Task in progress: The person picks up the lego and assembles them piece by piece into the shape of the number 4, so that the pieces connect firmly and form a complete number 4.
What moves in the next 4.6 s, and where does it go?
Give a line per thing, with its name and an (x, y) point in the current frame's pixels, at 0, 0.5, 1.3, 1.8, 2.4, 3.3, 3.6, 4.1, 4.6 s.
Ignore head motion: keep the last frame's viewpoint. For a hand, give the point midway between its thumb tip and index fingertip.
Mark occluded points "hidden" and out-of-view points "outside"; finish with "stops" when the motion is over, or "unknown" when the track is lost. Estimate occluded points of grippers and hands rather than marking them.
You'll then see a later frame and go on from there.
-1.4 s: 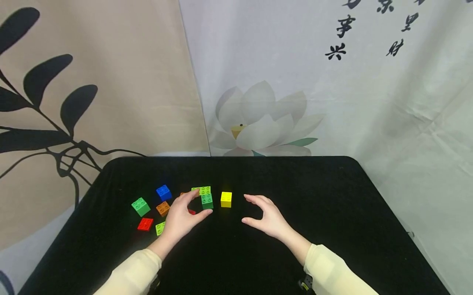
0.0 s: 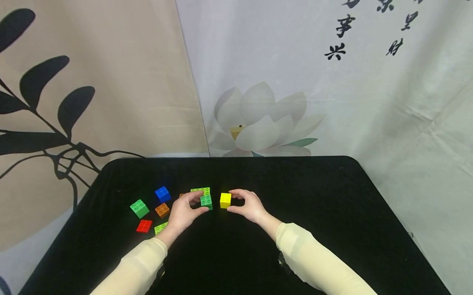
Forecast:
yellow square brick: (225, 200) (226, 200) (243, 211) (245, 213) (245, 216) stops
green square brick: (206, 202) (206, 202) (216, 203) (229, 206) (240, 204) (246, 206) stops
left hand: (202, 199) (200, 200) (211, 202) (224, 203) (235, 202) (241, 203) stops
right hand: (225, 200) (226, 200) (242, 211) stops

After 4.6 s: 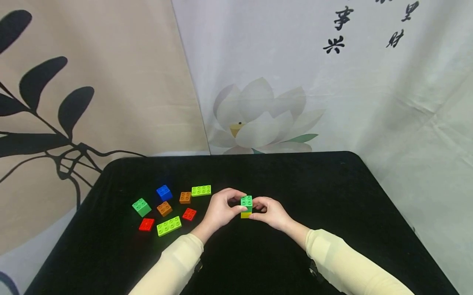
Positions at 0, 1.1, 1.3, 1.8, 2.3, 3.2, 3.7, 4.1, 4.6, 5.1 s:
long lime green plate: (201, 190) (201, 190) (201, 190) (201, 190) (201, 190) (201, 190) (202, 191) (201, 190) (204, 187) (214, 193)
left hand: (241, 201) (241, 201) (240, 198) (213, 181) (202, 177) (201, 187) (200, 190) (200, 189) (203, 186) (213, 192)

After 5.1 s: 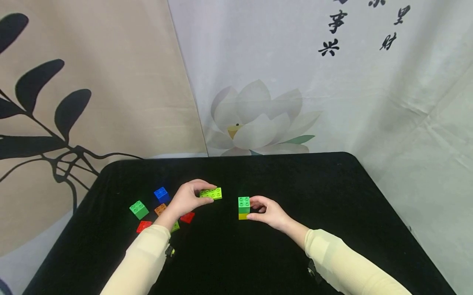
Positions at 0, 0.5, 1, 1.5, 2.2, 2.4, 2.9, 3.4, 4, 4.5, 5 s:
long lime green plate: (211, 194) (226, 196) (236, 197) (238, 199) stops
left hand: (210, 193) (225, 195) (235, 197) (238, 199) (238, 199) (239, 199) (239, 199) (239, 200) (239, 200) (239, 199) (228, 195)

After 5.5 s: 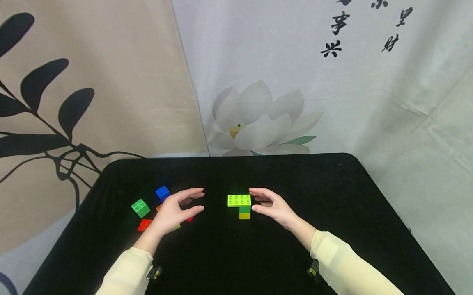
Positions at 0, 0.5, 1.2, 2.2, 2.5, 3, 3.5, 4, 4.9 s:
long lime green plate: (177, 227) (177, 227) (177, 227) (168, 227) (168, 227) (167, 226) (170, 220) (188, 212) (220, 199)
left hand: (198, 198) (177, 209) (169, 220) (169, 225) (169, 226) (169, 224) (172, 220) (191, 211) (223, 198)

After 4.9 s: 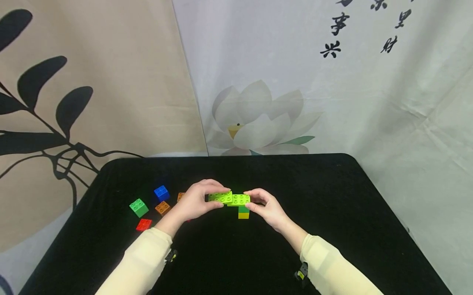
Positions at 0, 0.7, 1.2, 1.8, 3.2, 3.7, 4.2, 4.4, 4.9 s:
left hand: (222, 197) (229, 196) (228, 197) (229, 196) (230, 197) (229, 197) (207, 192) (198, 194) (188, 207)

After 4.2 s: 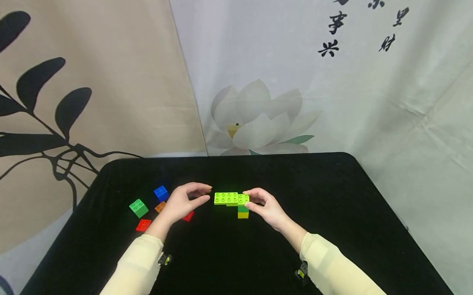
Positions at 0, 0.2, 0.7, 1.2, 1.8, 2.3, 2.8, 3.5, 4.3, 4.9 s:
red square plate: (188, 216) (188, 216) (188, 216) (188, 216) (187, 215) (189, 215) (189, 212) (200, 209) (216, 207) (221, 206)
left hand: (206, 193) (197, 194) (187, 208) (187, 212) (187, 214) (187, 214) (186, 212) (198, 209) (214, 206) (217, 202)

